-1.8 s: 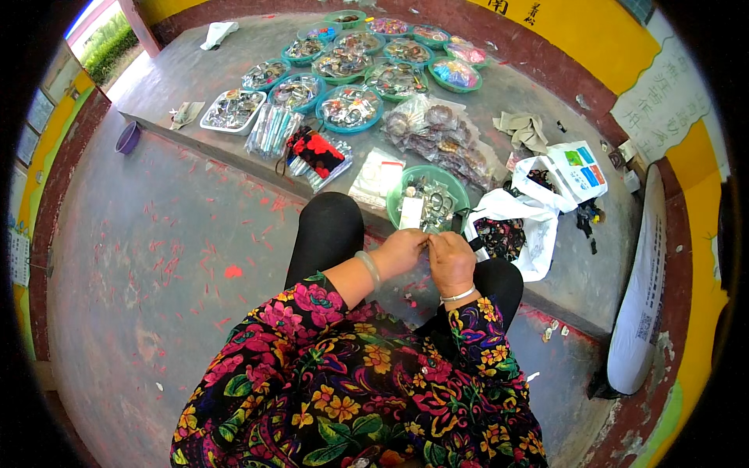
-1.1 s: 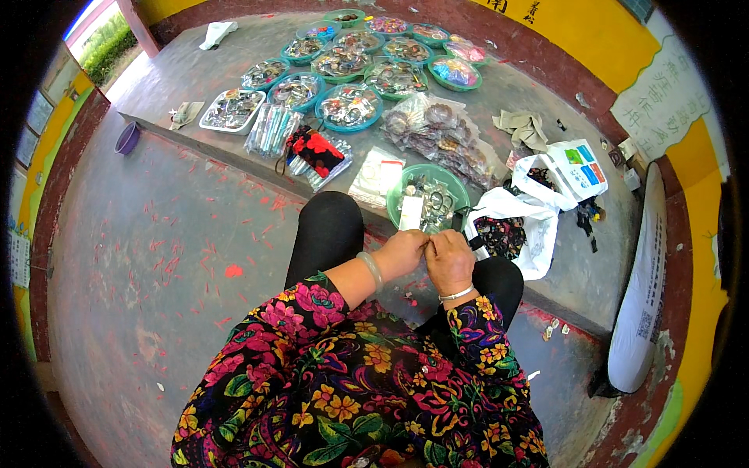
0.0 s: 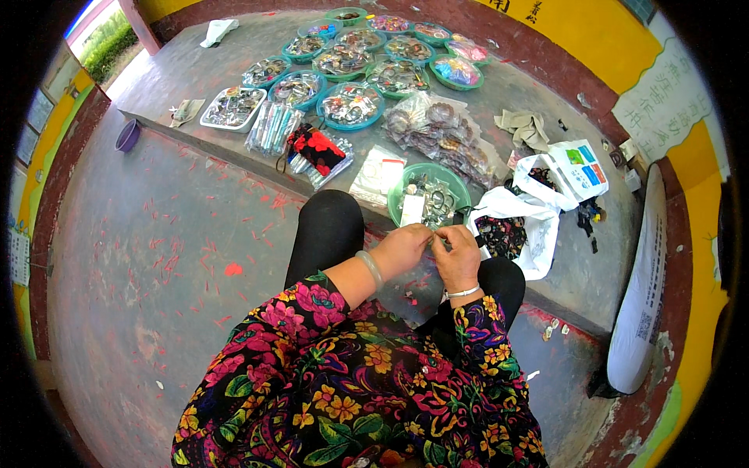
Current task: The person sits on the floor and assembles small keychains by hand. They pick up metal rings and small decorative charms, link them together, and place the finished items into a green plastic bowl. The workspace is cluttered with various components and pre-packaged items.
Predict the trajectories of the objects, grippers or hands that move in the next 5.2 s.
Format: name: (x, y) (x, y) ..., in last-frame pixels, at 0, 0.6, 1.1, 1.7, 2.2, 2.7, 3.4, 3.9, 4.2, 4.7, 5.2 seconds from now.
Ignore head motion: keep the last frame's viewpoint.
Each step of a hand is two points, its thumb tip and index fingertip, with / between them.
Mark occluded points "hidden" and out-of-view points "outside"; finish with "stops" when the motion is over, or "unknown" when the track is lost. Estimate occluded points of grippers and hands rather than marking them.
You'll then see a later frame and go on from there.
dark trinket in a small clear bag: (432, 238) (428, 242) (434, 245) (424, 231) (433, 241) (429, 247) (429, 250) (428, 252) (427, 254) (426, 253) (430, 240)
left hand: (428, 240)/(430, 237) (427, 228)/(434, 230) (432, 225)/(440, 227) (419, 217)/(426, 218) (427, 225)/(436, 227) (430, 231)/(434, 229) (428, 229)/(433, 231) (424, 227)/(431, 231) (423, 228)/(431, 230) (424, 227)/(431, 231) (426, 223)/(433, 224)
right hand: (438, 239)/(442, 235) (483, 238)/(482, 238) (536, 371)/(541, 372) (485, 220)/(476, 226) (444, 232)/(443, 228) (441, 233)/(441, 231) (441, 236)/(439, 227) (443, 242)/(436, 232) (442, 243)/(435, 235) (444, 241)/(435, 235) (440, 233)/(440, 227)

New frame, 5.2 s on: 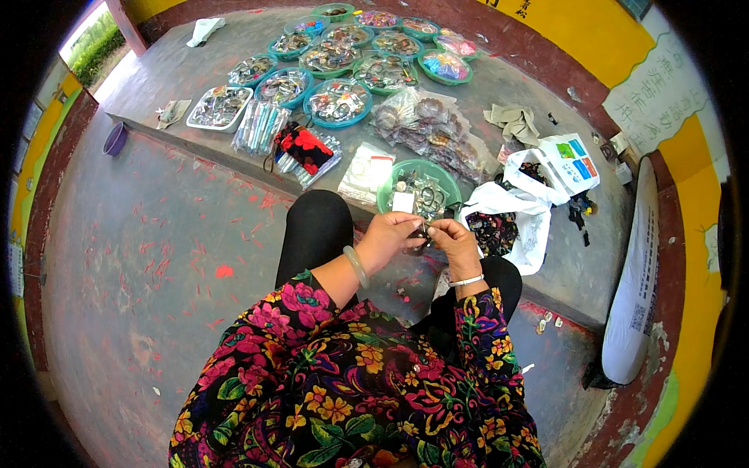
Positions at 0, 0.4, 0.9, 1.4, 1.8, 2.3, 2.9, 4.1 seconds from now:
dark trinket in a small clear bag: (421, 238) (422, 243) (420, 248) (422, 249) (422, 241) (410, 218) (425, 213) (425, 238)
left hand: (416, 221)/(423, 221) (416, 219)/(425, 223) (425, 235)/(427, 234) (419, 231)/(420, 235) (415, 222)/(418, 229) (395, 202)/(405, 204) (400, 194)/(414, 200) (417, 230)/(417, 229)
right hand: (431, 230)/(430, 224) (435, 229)/(435, 231) (433, 232)/(433, 235) (434, 230)/(433, 234) (438, 224)/(434, 226) (426, 235)/(422, 243) (445, 235)/(442, 223) (431, 236)/(429, 232)

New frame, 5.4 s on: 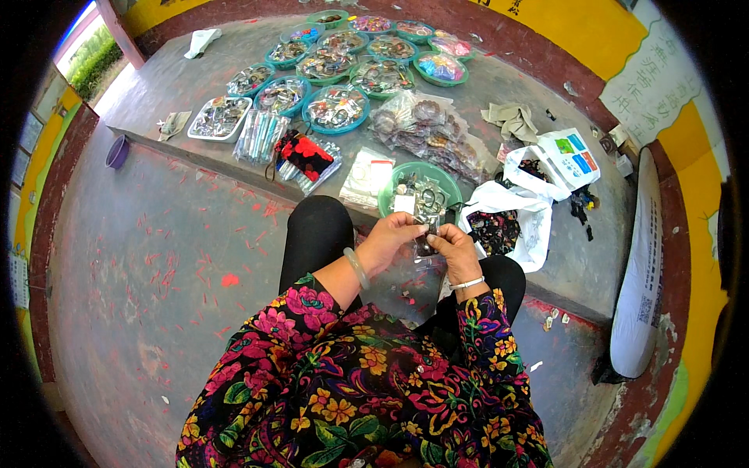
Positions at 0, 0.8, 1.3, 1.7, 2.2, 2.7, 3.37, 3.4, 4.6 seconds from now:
left hand: (421, 231)/(420, 230) (420, 232)/(422, 234) (426, 232)/(436, 240) (420, 225)/(420, 225) (426, 240)/(426, 233) (425, 240)/(426, 233) (424, 240)/(423, 238) (424, 241)/(424, 239) (431, 247)/(434, 245)
right hand: (430, 239)/(432, 238) (433, 235)/(433, 234) (451, 224)/(444, 223) (452, 221)/(442, 221) (439, 231)/(437, 227) (437, 238)/(436, 233) (434, 237)/(433, 232) (435, 237)/(433, 232) (441, 229)/(440, 231)

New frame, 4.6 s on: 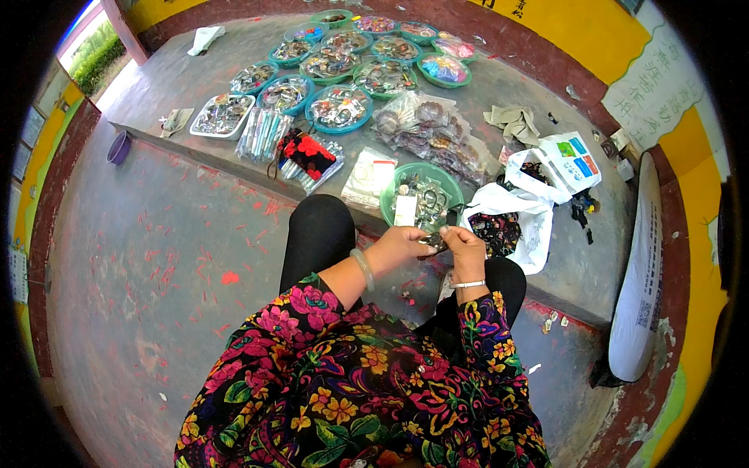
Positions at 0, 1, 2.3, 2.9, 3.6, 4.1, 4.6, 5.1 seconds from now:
dark trinket in a small clear bag: (433, 240) (434, 238) (434, 208) (434, 208) hidden hidden hidden hidden
small stack of white zip bags with red strip: (405, 212) (405, 212) (405, 212) (404, 216) (409, 202) (406, 230) (412, 236) (411, 238)
left hand: (433, 247)/(436, 246) (428, 244)/(431, 243) (404, 279)/(397, 276) (399, 289)/(396, 283) (402, 218)/(398, 207) (416, 222)/(421, 219) (425, 241)/(429, 232) (427, 244)/(430, 236)
right hand: (443, 230)/(442, 231) (449, 234)/(447, 234) (452, 210)/(448, 214) (410, 232)/(422, 231) (417, 217)/(420, 218) (425, 245)/(424, 245) (432, 234)/(433, 234) (427, 239)/(427, 240)

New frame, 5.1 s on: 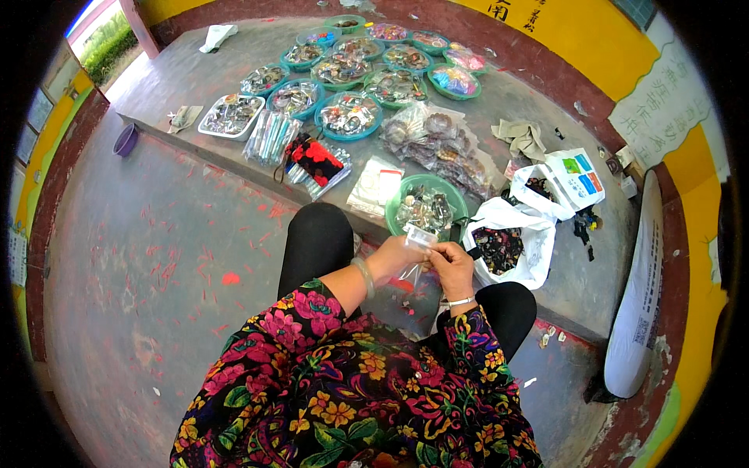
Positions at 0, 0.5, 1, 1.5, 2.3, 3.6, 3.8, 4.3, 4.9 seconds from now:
small stack of white zip bags with red strip: (415, 250) (414, 263) (408, 266) (400, 234) hidden (412, 219) stops
small clear zip bag: hidden hidden (451, 242) (455, 235) (440, 226) (431, 238) (431, 238) (430, 246) (421, 250)
left hand: (430, 256)/(434, 248) (428, 274)/(439, 258) (416, 273)/(424, 260) (396, 239)/(397, 230) (416, 204)/(425, 210) (422, 237)/(429, 231) (418, 231)/(421, 228) (417, 227)/(427, 228) (416, 239)/(422, 240)
right hand: (430, 251)/(431, 252) (437, 247)/(436, 247) (486, 234)/(483, 236) (487, 236)/(486, 239) (475, 235)/(464, 232) (440, 249)/(439, 250) (444, 246)/(445, 248) (447, 244)/(452, 246) (433, 253)/(436, 248)

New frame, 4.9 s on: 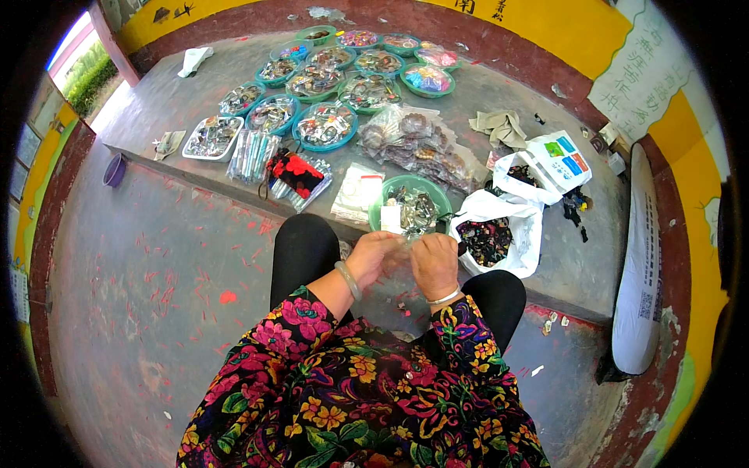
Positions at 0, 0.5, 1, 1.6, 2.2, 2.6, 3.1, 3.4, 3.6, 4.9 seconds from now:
small clear zip bag: (404, 250) (414, 249) (412, 246) (402, 255) (403, 257) (401, 259) (404, 256) (410, 257) (412, 259) (414, 266)
left hand: (399, 240)/(405, 241) (403, 239)/(404, 238) (401, 245)/(398, 243) (400, 259)/(398, 249) (400, 255)/(398, 252) (398, 250)/(402, 249) (401, 249)/(406, 245) (406, 254)/(411, 252) (411, 256)/(416, 254) (413, 265)/(419, 264)
right hand: (415, 252)/(418, 247) (428, 243)/(427, 241) (426, 243)/(427, 244) (412, 264)/(408, 257) (414, 264)/(414, 262) (408, 264)/(408, 263) (417, 258)/(415, 255) (492, 229)/(490, 233) (493, 242)/(491, 241) (500, 237)/(499, 236)

